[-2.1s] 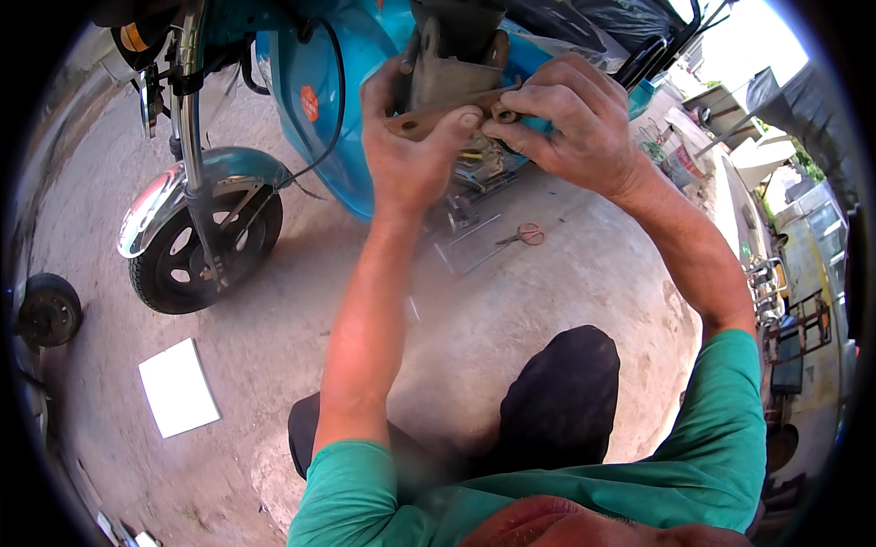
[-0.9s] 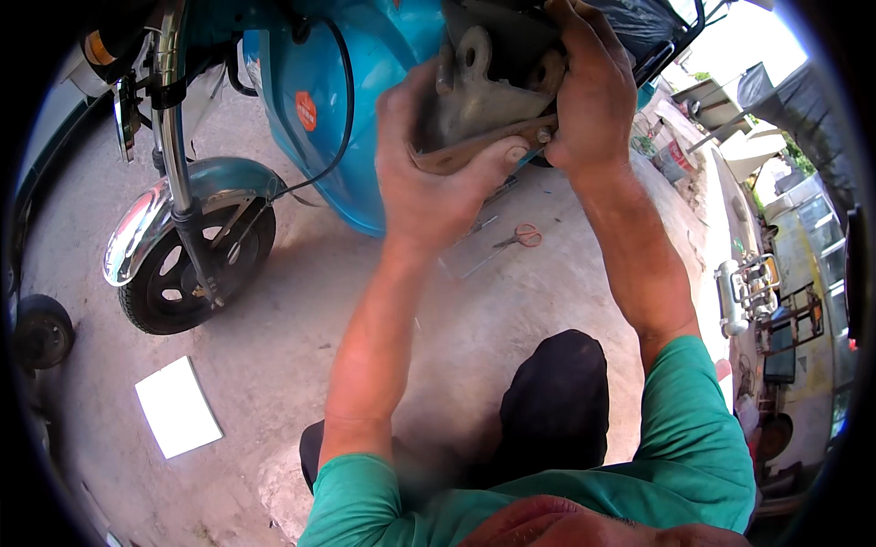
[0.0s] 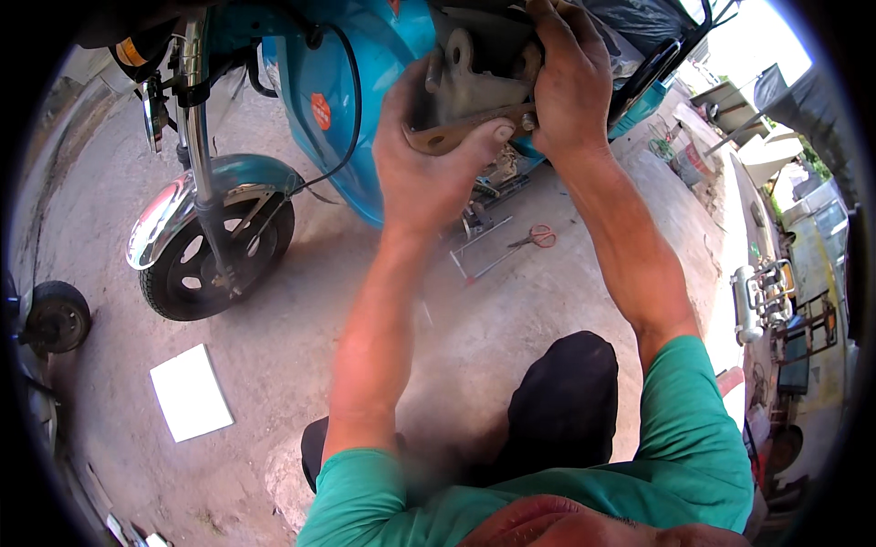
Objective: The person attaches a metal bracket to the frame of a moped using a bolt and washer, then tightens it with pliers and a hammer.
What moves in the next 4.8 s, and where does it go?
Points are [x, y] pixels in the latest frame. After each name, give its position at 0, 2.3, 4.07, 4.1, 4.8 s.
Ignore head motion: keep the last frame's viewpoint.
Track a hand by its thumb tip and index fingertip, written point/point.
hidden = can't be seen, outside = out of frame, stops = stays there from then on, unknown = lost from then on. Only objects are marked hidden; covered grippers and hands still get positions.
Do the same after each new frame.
left hand: [511, 133]/[434, 65] [545, 123]/[482, 61] [517, 110]/[436, 61] stops
right hand: outside/[524, 3] [408, 317]/[412, 317] [525, 124]/[539, 105] [525, 123]/[538, 100] [525, 273]/[508, 275]

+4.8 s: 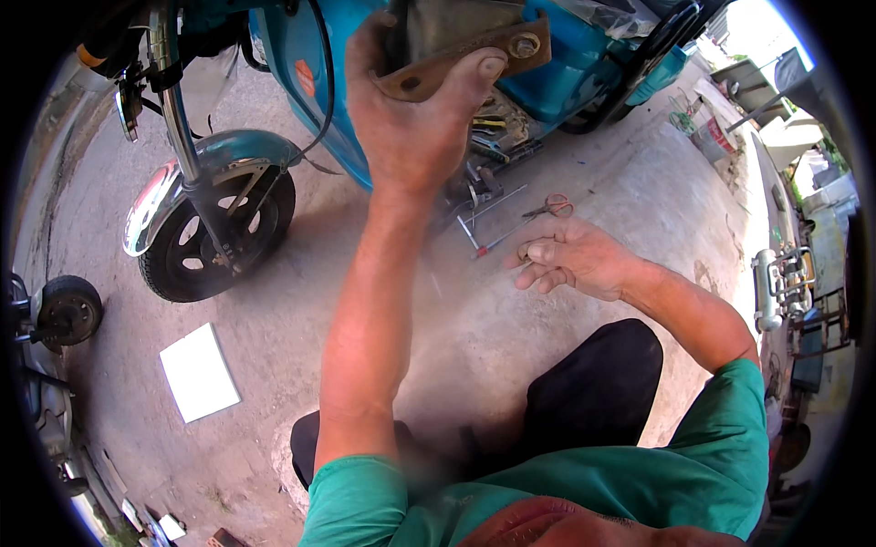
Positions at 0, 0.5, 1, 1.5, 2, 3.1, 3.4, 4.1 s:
thick metal nut: [526, 253] [547, 134] [549, 86] [583, 78] [562, 78] [530, 55] [527, 60] hidden
left hand: [503, 46]/[406, 6] [497, 70]/[389, 13] [503, 66]/[392, 15] [499, 62]/[397, 11] [501, 64]/[397, 12] [505, 64]/[400, 13] [496, 50]/[405, 8] [500, 39]/[398, 9]
right hand: [531, 244]/[514, 246] [572, 128]/[521, 111] [550, 100]/[549, 43] [621, 78]/[560, 66] [558, 104]/[554, 52] [535, 71]/[529, 37] [519, 41]/[520, 15] [528, 59]/[523, 37]

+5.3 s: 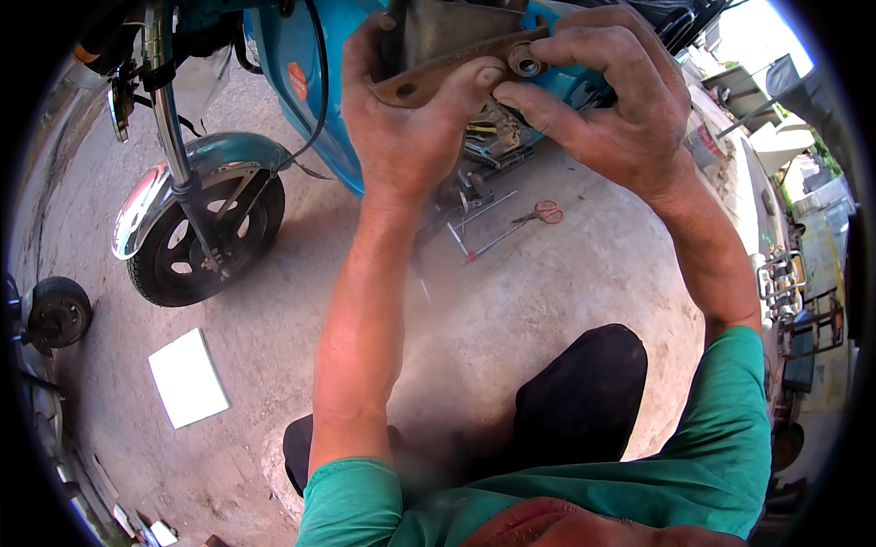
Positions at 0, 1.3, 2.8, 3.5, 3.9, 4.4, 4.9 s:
right hand: [512, 63]/[542, 35] [525, 67]/[541, 41] [514, 59]/[522, 30] [533, 76]/[521, 42] [531, 77]/[516, 40] [530, 60]/[520, 31] [533, 63]/[534, 34]

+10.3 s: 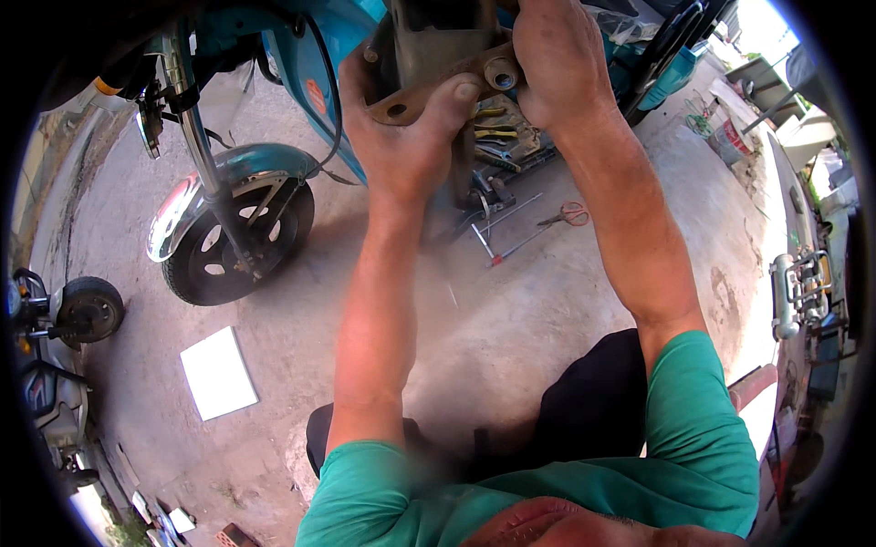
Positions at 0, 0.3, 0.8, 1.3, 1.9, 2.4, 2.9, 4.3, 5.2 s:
thick metal nut: [501, 75] [515, 81] [495, 72] [508, 69] [506, 71] [534, 62] [510, 69] stops
left hand: [480, 85]/[390, 34] [487, 97]/[396, 37] [479, 83]/[391, 34] [479, 63]/[398, 27] [481, 61]/[408, 28] stops
right hand: outside outside outside [504, 86]/[540, 28] [518, 80]/[489, 52] [537, 79]/[526, 40] [521, 87]/[511, 52] [512, 73]/[506, 51] [505, 71]/[518, 46]

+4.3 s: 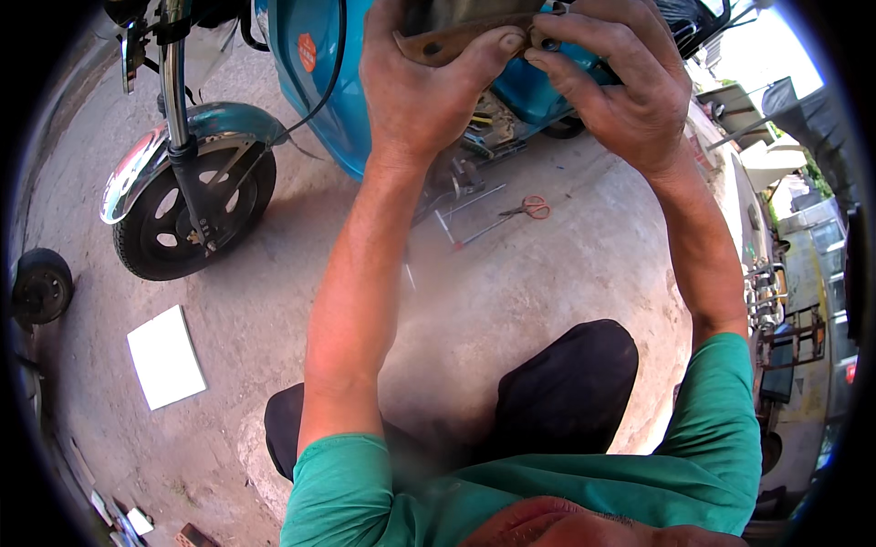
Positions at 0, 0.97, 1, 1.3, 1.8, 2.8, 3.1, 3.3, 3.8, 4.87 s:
left hand: [519, 20]/outside [519, 20]/outside [520, 21]/outside [521, 21]/outside [522, 23]/outside [526, 20]/outside [522, 41]/outside [522, 53]/outside [519, 62]/outside [515, 26]/outside

